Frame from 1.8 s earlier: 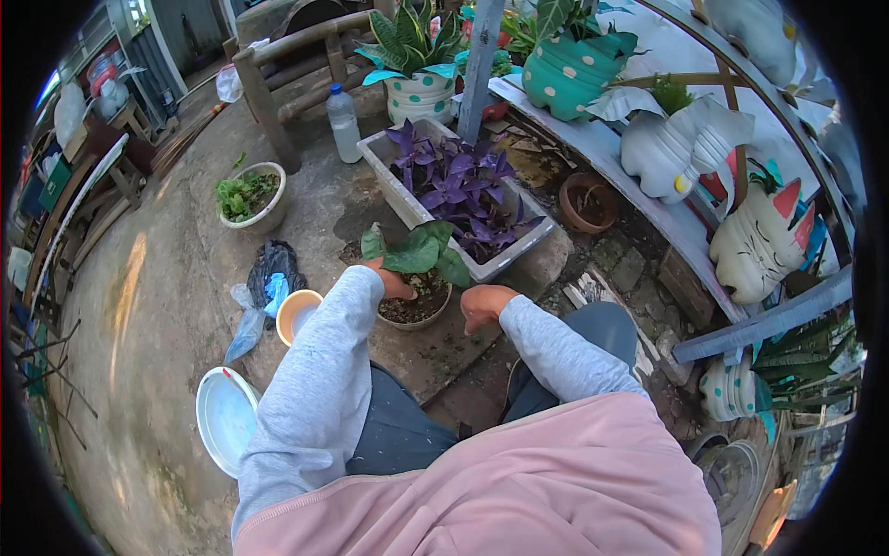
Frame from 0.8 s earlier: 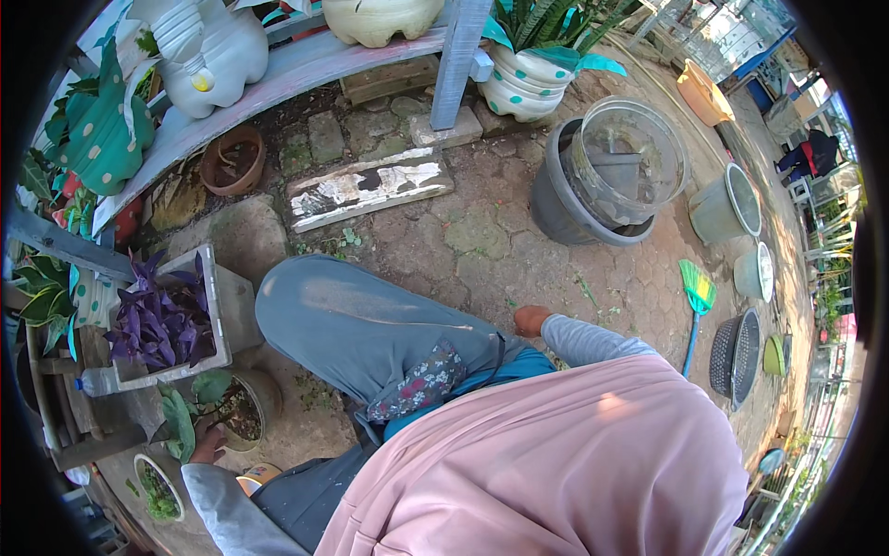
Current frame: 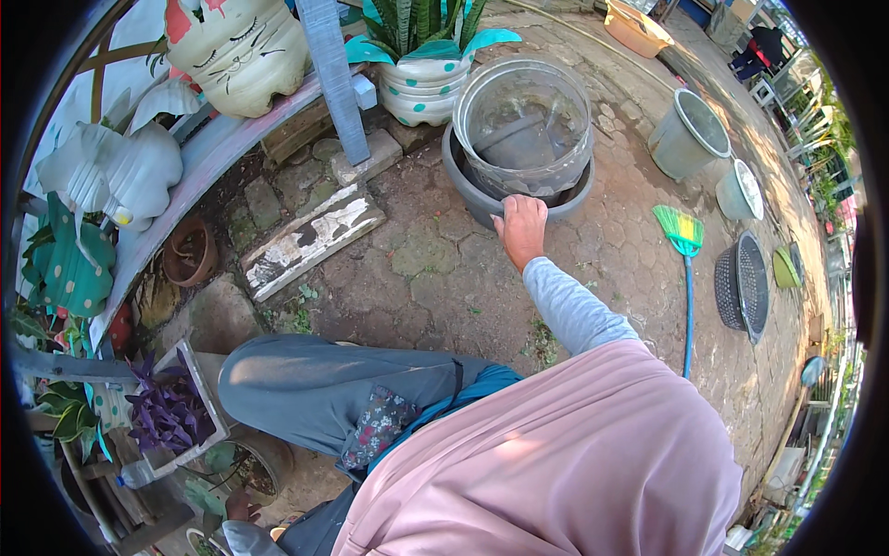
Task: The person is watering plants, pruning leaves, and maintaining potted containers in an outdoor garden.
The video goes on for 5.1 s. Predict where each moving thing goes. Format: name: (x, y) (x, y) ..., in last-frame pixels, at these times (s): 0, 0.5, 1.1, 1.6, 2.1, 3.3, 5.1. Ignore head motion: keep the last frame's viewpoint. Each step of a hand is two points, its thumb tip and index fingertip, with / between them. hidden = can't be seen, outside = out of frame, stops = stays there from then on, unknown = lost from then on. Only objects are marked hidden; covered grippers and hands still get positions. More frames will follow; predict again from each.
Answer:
gray plastic basin: (514, 178) (513, 192) (473, 223) (476, 221) (476, 221) (470, 221) (580, 153)
clear plastic tub: (524, 125) (545, 146) (481, 170) (479, 170) (509, 112) (603, 121) (603, 121)
left hand: (245, 493)/(242, 484) (247, 484)/(242, 472) (248, 497)/(242, 484) (245, 493)/(239, 481) (249, 505)/(242, 498) (258, 487)/(245, 478) (266, 502)/(257, 490)
right hand: (500, 220)/(510, 205) (518, 238)/(532, 226) (490, 288)/(497, 268) (556, 213)/(564, 184) (552, 168)/(556, 150) (428, 273)/(412, 261) (528, 180)/(525, 165)

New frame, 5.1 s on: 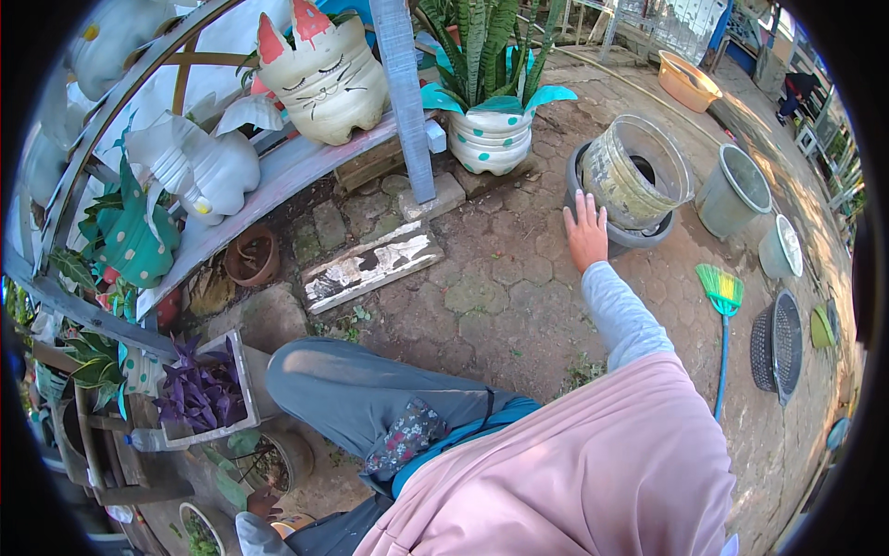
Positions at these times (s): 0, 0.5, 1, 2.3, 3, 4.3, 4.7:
dark-stemmed taro plant with bulb: hidden hidden (270, 494) (257, 517) (249, 504) (215, 502) (219, 529)
left hand: (274, 499)/(268, 487) (294, 500)/(280, 491) (298, 486)/(293, 486) (256, 487)/(259, 490) (255, 492)/(261, 498) (215, 492)/(217, 495) (216, 522)/(223, 525)
right hand: (571, 231)/(570, 216) (604, 231)/(605, 212) (352, 243)/(363, 236) (287, 461)/(289, 465) (262, 449)/(254, 446) (261, 464)/(255, 459) (266, 462)/(259, 459)

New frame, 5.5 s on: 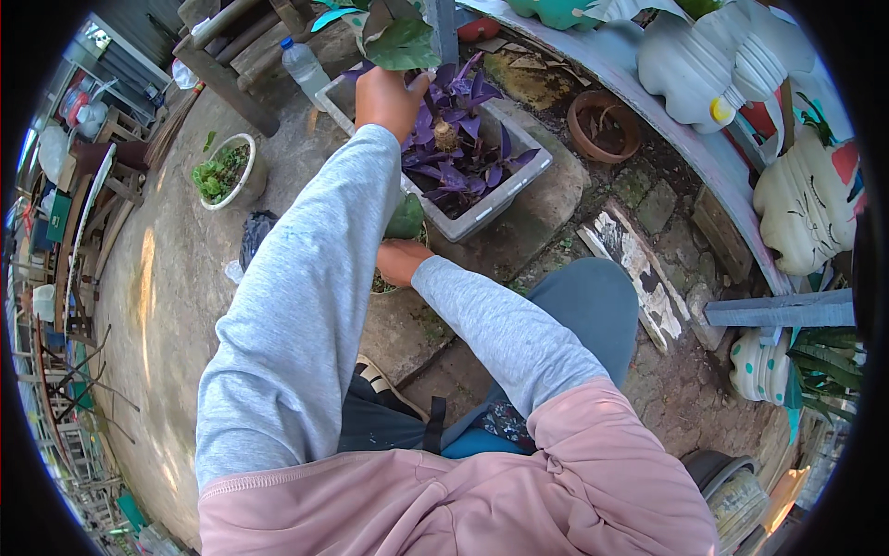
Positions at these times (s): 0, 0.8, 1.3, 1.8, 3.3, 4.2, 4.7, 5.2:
dark-stemmed taro plant with bulb: (414, 76) (508, 136) (536, 143) stops
left hand: (428, 77)/(411, 73) (503, 149)/(490, 137) (277, 239)/(278, 223) (376, 199)/(375, 211) (334, 175)/(334, 179) (322, 198)/(322, 184) (325, 203)/(326, 195) (328, 206)/(328, 195)
right hand: (382, 260)/(380, 260) (390, 242)/(382, 238) (410, 249)/(409, 244) (383, 274)/(374, 269) (364, 222)/(370, 218) (390, 268)/(385, 255) (428, 264)/(423, 253) (409, 261)/(411, 259)

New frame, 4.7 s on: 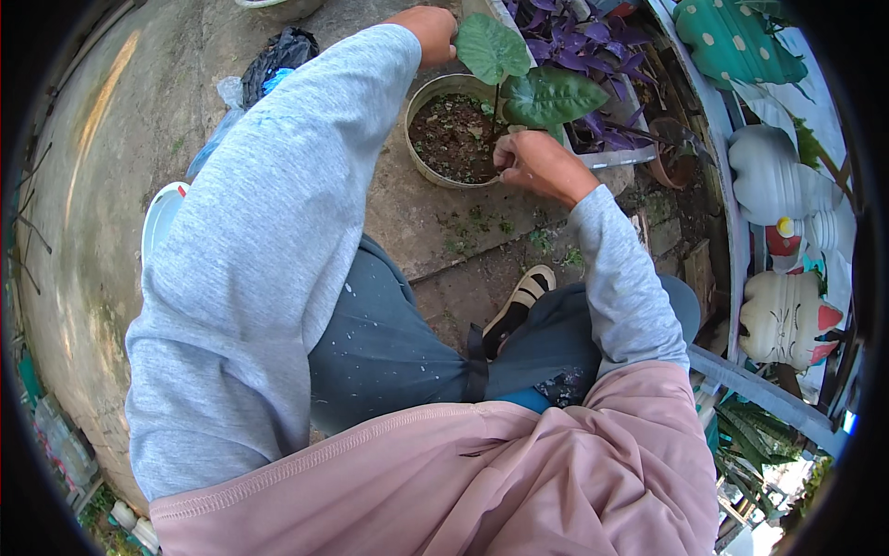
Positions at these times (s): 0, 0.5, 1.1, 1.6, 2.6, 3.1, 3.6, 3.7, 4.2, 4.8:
left hand: (444, 52)/(441, 45) (443, 58)/(442, 47) (428, 60)/(424, 51) (427, 61)/(427, 49) (434, 61)/(426, 49) (443, 61)/(436, 55) (470, 139)/(463, 117) (484, 142)/(481, 108) (477, 97)/(460, 100) (480, 98)/(463, 98)
right hand: (513, 178)/(511, 163) (487, 163)/(486, 162) (457, 153)/(455, 144) (474, 166)/(473, 159) (466, 120)/(470, 122) (552, 200)/(554, 200) (482, 146)/(489, 134) (473, 144)/(475, 144) (502, 136)/(498, 132) (489, 112)/(484, 112)

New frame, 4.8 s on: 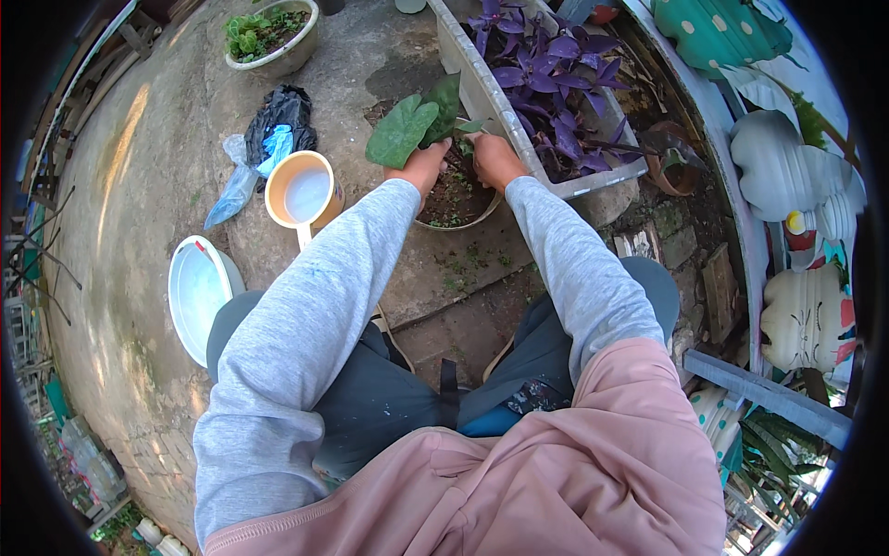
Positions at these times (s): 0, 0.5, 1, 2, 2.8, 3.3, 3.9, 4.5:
left hand: (452, 140)/(439, 141) (455, 138)/(441, 138) (451, 134)/(433, 128) (469, 142)/(449, 124) (337, 90)/(325, 92) (335, 92)/(328, 93) (342, 97)/(328, 97) (348, 96)/(334, 83)
right hand: (473, 148)/(470, 148) (480, 146)/(475, 148) (510, 169)/(509, 167) (481, 196)/(482, 196) (457, 197)/(457, 192) (457, 218)/(458, 215) (452, 171)/(454, 174) (460, 203)/(456, 200)

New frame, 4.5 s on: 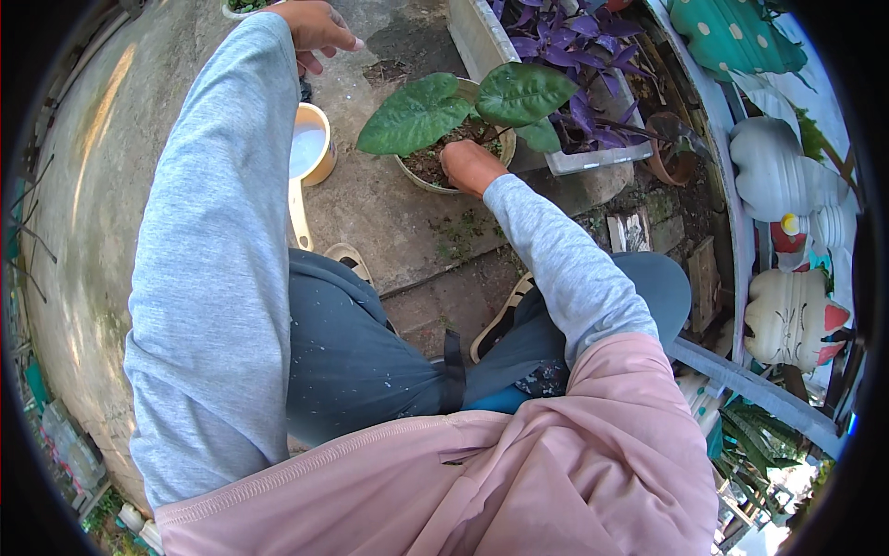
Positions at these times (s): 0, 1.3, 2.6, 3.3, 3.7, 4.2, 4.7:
left hand: (361, 44)/(344, 32) (346, 15)/outside (559, 76)/(558, 64) (438, 79)/(449, 53) (429, 28)/(429, 2) outside (334, 24)/(318, 28)
right hand: (461, 167)/(456, 165) (404, 133)/(401, 134) (531, 182)/(537, 181) (491, 150)/(497, 140) (506, 168)/(508, 168) (509, 189)/(508, 181) (468, 107)/(464, 91)

